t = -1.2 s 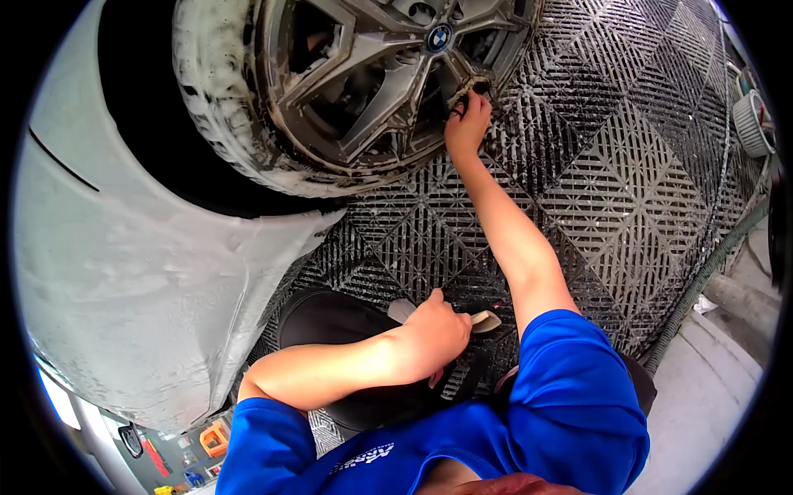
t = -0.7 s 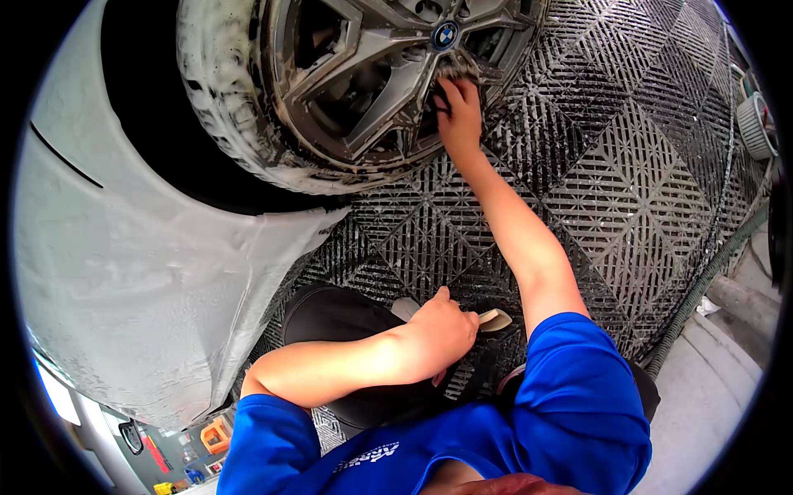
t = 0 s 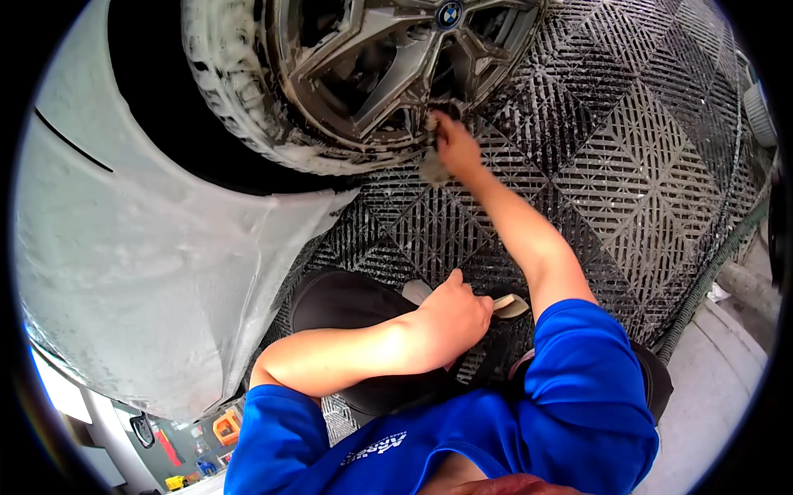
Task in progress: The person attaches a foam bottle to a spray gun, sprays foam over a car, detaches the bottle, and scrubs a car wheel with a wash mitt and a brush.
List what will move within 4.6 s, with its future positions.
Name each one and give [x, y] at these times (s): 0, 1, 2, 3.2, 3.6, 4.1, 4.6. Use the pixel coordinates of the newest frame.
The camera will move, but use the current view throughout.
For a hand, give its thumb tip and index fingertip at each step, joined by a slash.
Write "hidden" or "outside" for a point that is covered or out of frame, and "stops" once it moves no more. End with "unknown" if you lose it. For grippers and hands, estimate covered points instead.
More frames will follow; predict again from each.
black wash mitt: [440, 139] [449, 118] [442, 83] [416, 135] [416, 131] [367, 141] [376, 104]
beige wooden-handled brush: [503, 304] [501, 311] [495, 317] [491, 313] [497, 313] [493, 322] [493, 325]
left hand: [469, 324]/[467, 311] [469, 326]/[470, 317] [465, 342]/[460, 322] [461, 330]/[461, 316] [462, 337]/[466, 322] [453, 347]/[458, 327] [460, 346]/[459, 330]
right hand: [442, 137]/[436, 113] [436, 139]/[439, 112] [408, 102]/[427, 78] [403, 155]/[398, 123] [414, 152]/[401, 123] [360, 150]/[355, 116] [342, 115]/[348, 95]

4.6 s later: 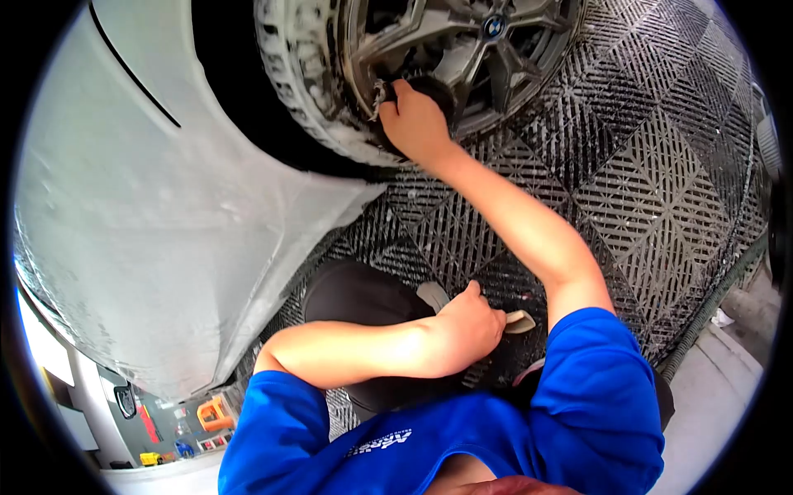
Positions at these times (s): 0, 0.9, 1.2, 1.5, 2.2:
black wash mitt: [421, 99] [426, 105] [492, 119] [530, 194] [530, 194]
beige wooden-handled brush: [513, 321] [503, 330] [497, 295] [460, 115] outside
left hand: [479, 340]/[479, 322] [464, 348]/[475, 328] [460, 302]/[462, 293] [418, 166]/[405, 163] [513, 217]/[531, 184]
right hand: [390, 103]/[397, 87] [405, 123]/[404, 96] [492, 122]/[480, 115] [531, 149]/[527, 161] outside

